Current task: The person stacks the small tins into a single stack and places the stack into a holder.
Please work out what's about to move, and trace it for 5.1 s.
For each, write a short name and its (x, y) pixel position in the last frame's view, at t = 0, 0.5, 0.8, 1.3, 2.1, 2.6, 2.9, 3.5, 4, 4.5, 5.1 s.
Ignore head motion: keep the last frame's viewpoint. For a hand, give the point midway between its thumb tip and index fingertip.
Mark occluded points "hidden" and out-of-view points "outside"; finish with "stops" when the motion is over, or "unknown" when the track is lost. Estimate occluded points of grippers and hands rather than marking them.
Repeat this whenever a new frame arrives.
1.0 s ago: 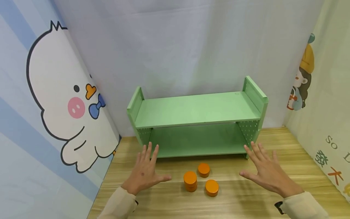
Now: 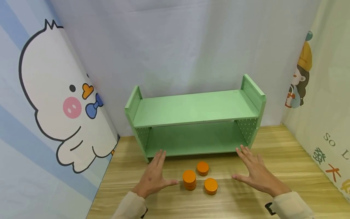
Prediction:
small round orange tin: (211, 186) (211, 186) (211, 186) (211, 186) (211, 186) (211, 186) (211, 186) (211, 186) (210, 186) (210, 184) (210, 178)
left hand: (170, 162) (174, 165) (176, 166) (177, 169) (182, 173) (184, 174) stops
right hand: (228, 158) (224, 162) (223, 163) (220, 166) (215, 173) (212, 175) (210, 176) (209, 178) (208, 179) (208, 176) (208, 171)

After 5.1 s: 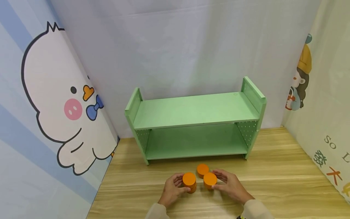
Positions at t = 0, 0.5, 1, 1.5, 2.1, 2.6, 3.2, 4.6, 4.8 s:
small round orange tin: (210, 181) (209, 178) (207, 176) (204, 175) (201, 175) (199, 175) (196, 175) (190, 175) (189, 175)
right hand: (208, 174) (206, 171) (204, 170) (202, 169) (199, 169) (197, 169) (194, 169) (189, 169) (188, 169)

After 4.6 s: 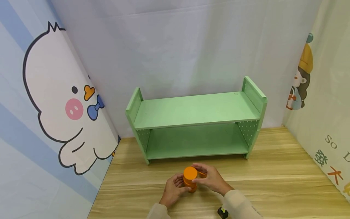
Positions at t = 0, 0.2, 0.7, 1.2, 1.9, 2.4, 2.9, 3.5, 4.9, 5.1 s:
right hand: (189, 168) (189, 168) (188, 168) (188, 168) (194, 165) (196, 164) (198, 164) (200, 164) stops

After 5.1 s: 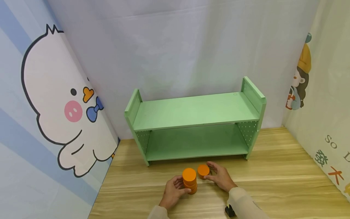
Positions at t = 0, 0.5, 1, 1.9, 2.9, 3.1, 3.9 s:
small round orange tin: (203, 172) (203, 172) (203, 171) (203, 170) (202, 167) stops

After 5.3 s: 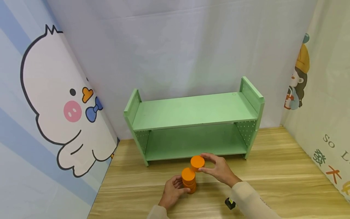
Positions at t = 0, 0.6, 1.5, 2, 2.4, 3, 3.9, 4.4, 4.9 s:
small round orange tin: (197, 164) (196, 165) (192, 168) (190, 169) stops
right hand: (196, 159) (194, 160) (191, 163) (189, 164) (188, 164) (187, 165) (191, 170) (190, 176) (189, 178)

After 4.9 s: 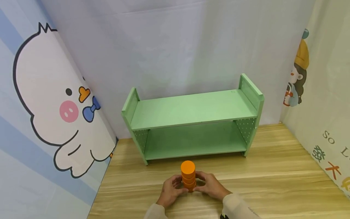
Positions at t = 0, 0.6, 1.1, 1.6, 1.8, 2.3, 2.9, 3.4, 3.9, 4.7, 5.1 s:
stacked pair of orange tins: (189, 185) (189, 184) (190, 184) (191, 184) (191, 184) (193, 182) (193, 179) (194, 176) (196, 175) (196, 172) (196, 170)
small round orange tin: (189, 178) (189, 177) (189, 177) (190, 176) (190, 176) (192, 174) (193, 171) (194, 168) (195, 166) (196, 163) (196, 161)
small round orange tin: (188, 169) (188, 169) (189, 169) (190, 167) (190, 166) (192, 164) (192, 161) (193, 157) (195, 154) (196, 151) (197, 147)
left hand: (184, 178) (184, 178) (184, 178) (185, 177) (186, 177) (187, 175) (188, 172) (189, 170) (190, 168) (190, 165) (190, 164)
right hand: (188, 176) (188, 177) (188, 177) (189, 176) (190, 175) (191, 173) (193, 171) (194, 169) (195, 167) (195, 165) (195, 163)

